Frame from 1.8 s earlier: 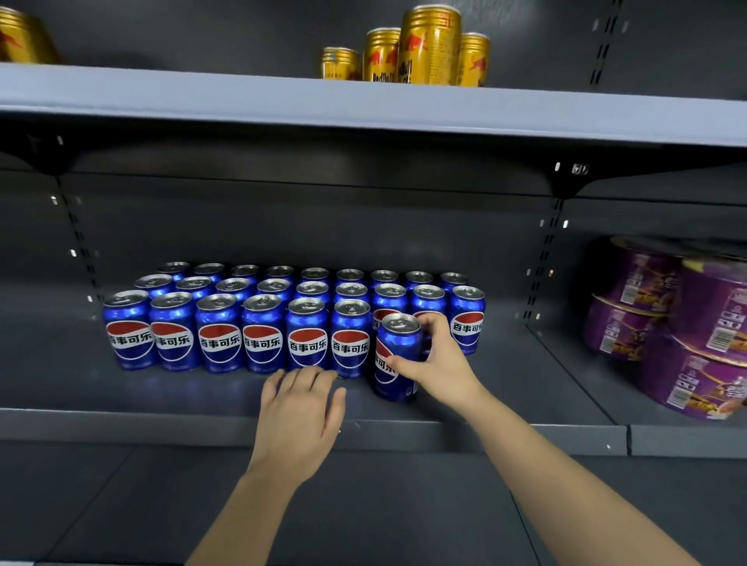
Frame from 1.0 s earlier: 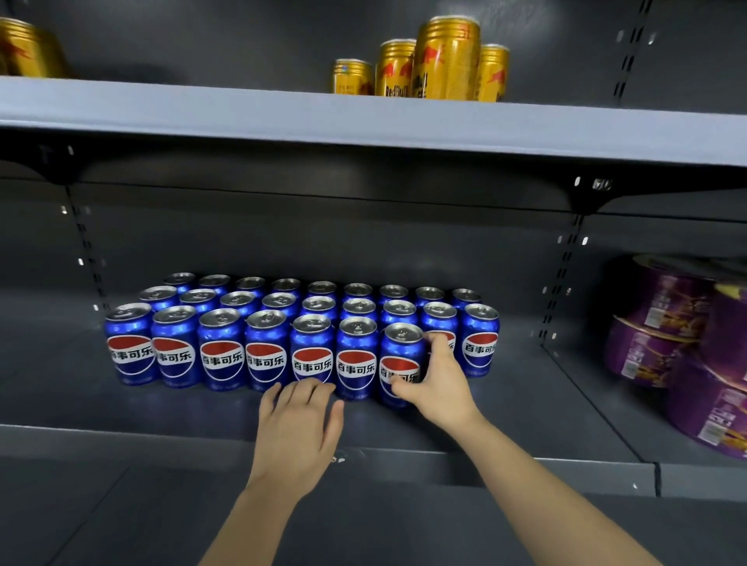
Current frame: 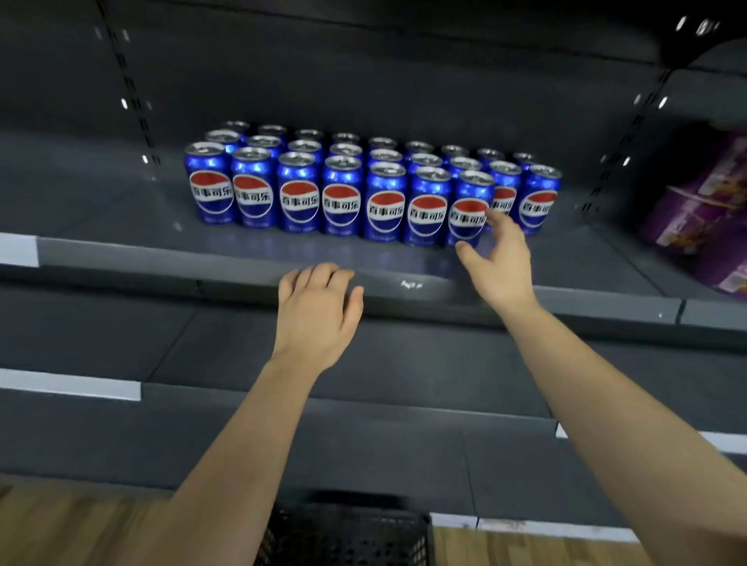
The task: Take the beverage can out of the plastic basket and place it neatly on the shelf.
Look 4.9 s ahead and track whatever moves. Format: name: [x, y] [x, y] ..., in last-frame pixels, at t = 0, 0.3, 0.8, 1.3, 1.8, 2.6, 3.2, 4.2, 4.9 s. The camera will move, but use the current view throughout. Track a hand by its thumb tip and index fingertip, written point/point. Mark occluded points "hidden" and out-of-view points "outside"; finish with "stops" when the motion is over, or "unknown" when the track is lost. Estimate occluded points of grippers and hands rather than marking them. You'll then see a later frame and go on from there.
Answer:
blue Pepsi can: hidden hidden outside outside outside outside outside [319, 561] [374, 399]
left hand: [354, 288]/[347, 282] [299, 344]/[299, 331] [255, 444]/[252, 433] [279, 542]/[274, 530] [282, 565]/[278, 550] outside outside [296, 497]/[294, 482] [342, 358]/[344, 341]
right hand: [461, 243]/[487, 212] [411, 307]/[424, 280] [351, 435]/[356, 411] outside/[349, 554] outside outside outside outside/[326, 532] [390, 402]/[393, 367]

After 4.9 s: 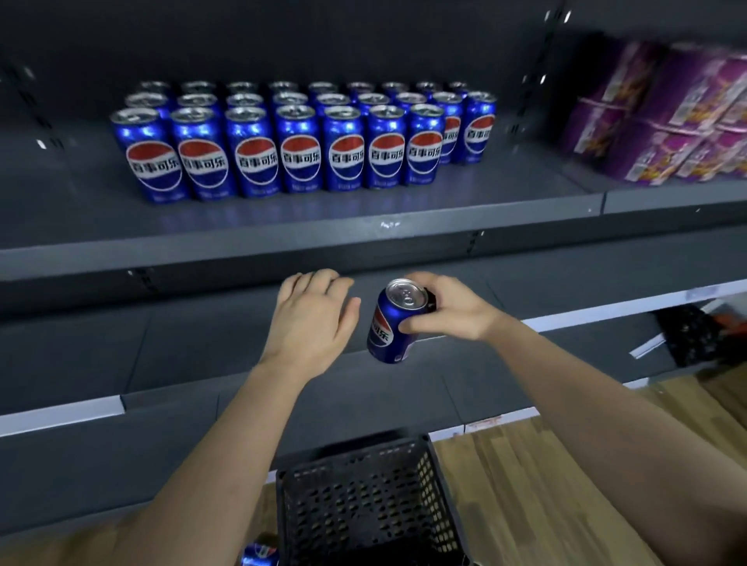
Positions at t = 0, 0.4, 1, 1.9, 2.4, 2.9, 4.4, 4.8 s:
blue Pepsi can: [397, 321] [454, 228] [519, 145] [503, 151] [496, 145] [486, 140] [467, 142] [467, 142]
left hand: [351, 299]/[342, 288] [378, 239]/[367, 233] [429, 180]/[408, 179] [447, 187]/[421, 188] [442, 196]/[417, 197] [439, 197]/[414, 198] [333, 329]/[322, 317] [298, 427]/[288, 419]
right hand: [401, 327]/[393, 299] [453, 230]/[444, 211] [506, 146]/[492, 139] [467, 178]/[496, 148] [466, 175]/[490, 148] [465, 174]/[485, 160] [392, 274]/[397, 269] [365, 398]/[363, 384]

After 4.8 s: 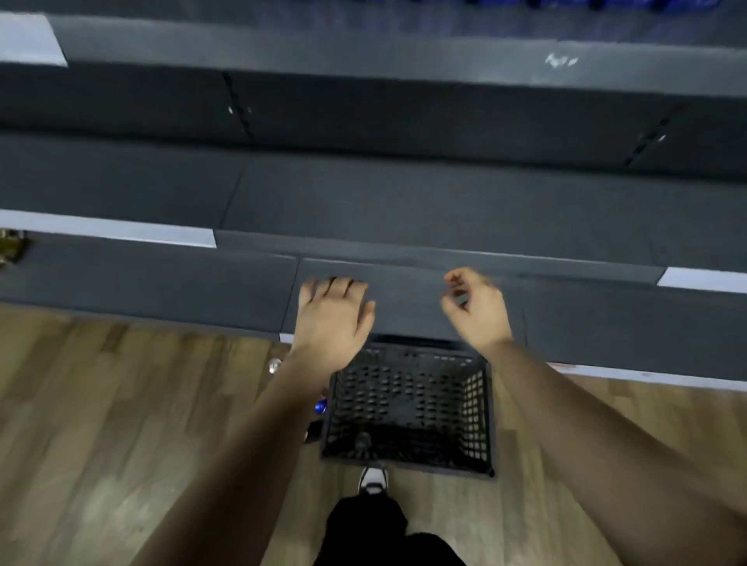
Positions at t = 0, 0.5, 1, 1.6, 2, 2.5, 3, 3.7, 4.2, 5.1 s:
blue Pepsi can: [363, 442] [363, 442] [363, 442] [363, 442] [365, 442] [374, 431] [389, 409] [506, 259] outside outside
left hand: [368, 303]/[358, 293] [355, 379]/[350, 375] [359, 392]/[354, 383] [362, 399]/[357, 388] [362, 398]/[357, 389] [361, 398]/[356, 390] [362, 372]/[357, 361] [455, 177]/[444, 160] [660, 25]/outside outside
right hand: [446, 298]/[446, 283] [396, 411]/[391, 398] [379, 425]/[372, 415] [375, 441]/[361, 426] [371, 451]/[354, 434] [380, 445]/[371, 424] [391, 431]/[382, 392] [507, 288]/[503, 233] outside outside

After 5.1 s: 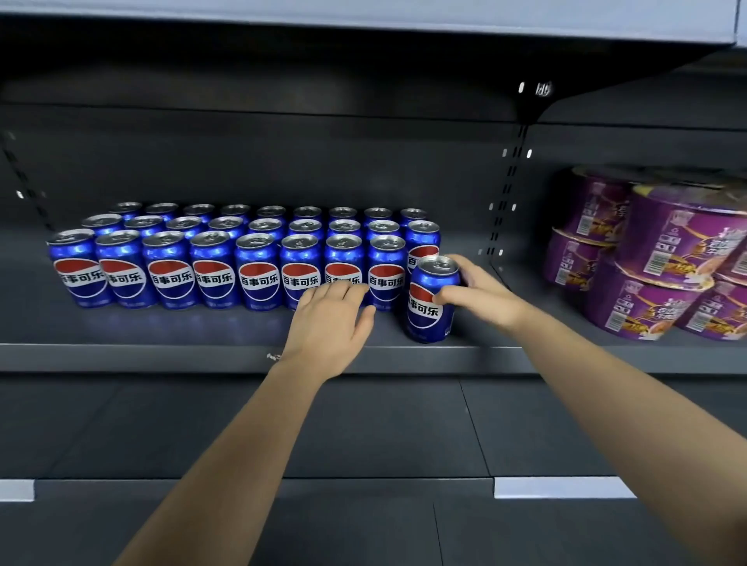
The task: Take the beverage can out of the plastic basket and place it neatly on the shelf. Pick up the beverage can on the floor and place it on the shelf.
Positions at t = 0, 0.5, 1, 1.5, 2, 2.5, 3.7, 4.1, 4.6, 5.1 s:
blue Pepsi can: [432, 299] [430, 292] [430, 284] [429, 272] stops
left hand: [368, 304]/[365, 284] [382, 312]/[375, 297] [376, 309]/[373, 291] [370, 313]/[364, 298] [334, 329]/[325, 314] [212, 417]/[209, 395] outside outside outside outside
right hand: [435, 300]/[425, 269] [419, 307]/[452, 267] [415, 298]/[447, 255] [415, 287]/[443, 245] [414, 282]/[456, 251] [334, 352]/[341, 330] outside outside outside outside

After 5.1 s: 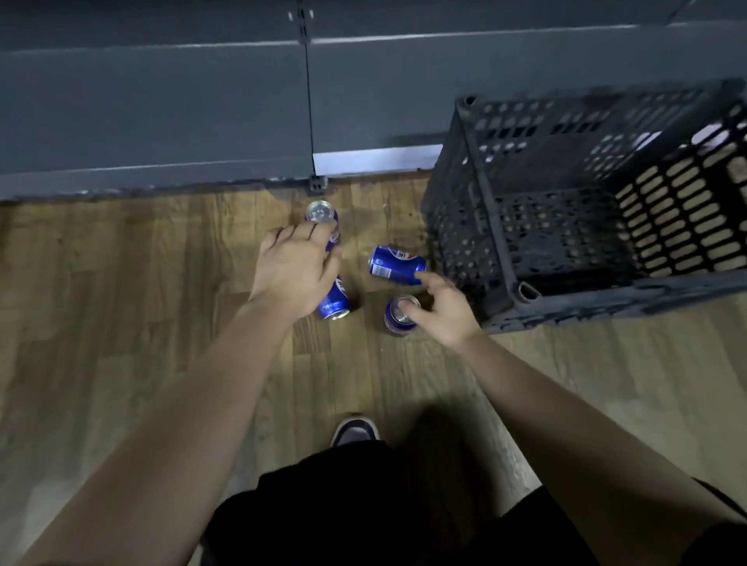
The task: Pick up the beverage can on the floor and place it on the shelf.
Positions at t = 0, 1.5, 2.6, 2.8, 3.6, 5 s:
left hand: [333, 249]/[327, 233] [347, 273]/[343, 253] unknown
right hand: [400, 308]/[416, 278] [390, 332]/[404, 297] unknown

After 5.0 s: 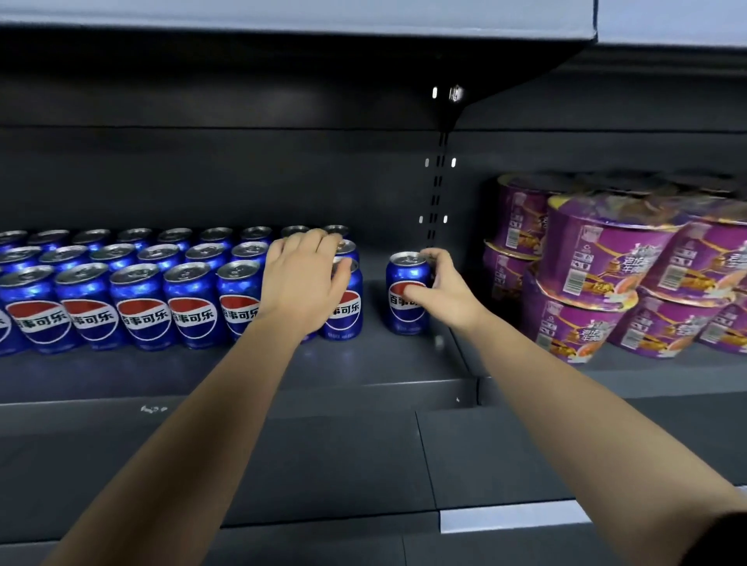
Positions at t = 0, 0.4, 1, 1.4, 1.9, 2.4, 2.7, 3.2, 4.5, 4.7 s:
blue Pepsi can: [407, 293] [396, 281] [377, 267] [374, 259] [374, 256] [374, 254] [371, 253] [371, 253] hidden hidden
left hand: [341, 259]/[333, 241] [340, 269]/[327, 256] [337, 271]/[328, 264] [337, 270]/[328, 263] [338, 270]/[328, 265] [338, 270]/[327, 265] [318, 288]/[309, 268] [191, 426]/[205, 386] outside outside
right hand: [401, 295]/[415, 261] [388, 296]/[395, 256] [366, 282]/[387, 249] [360, 274]/[387, 242] [362, 271]/[390, 236] [363, 273]/[389, 239] [381, 283]/[400, 259] [301, 376]/[317, 347] outside outside

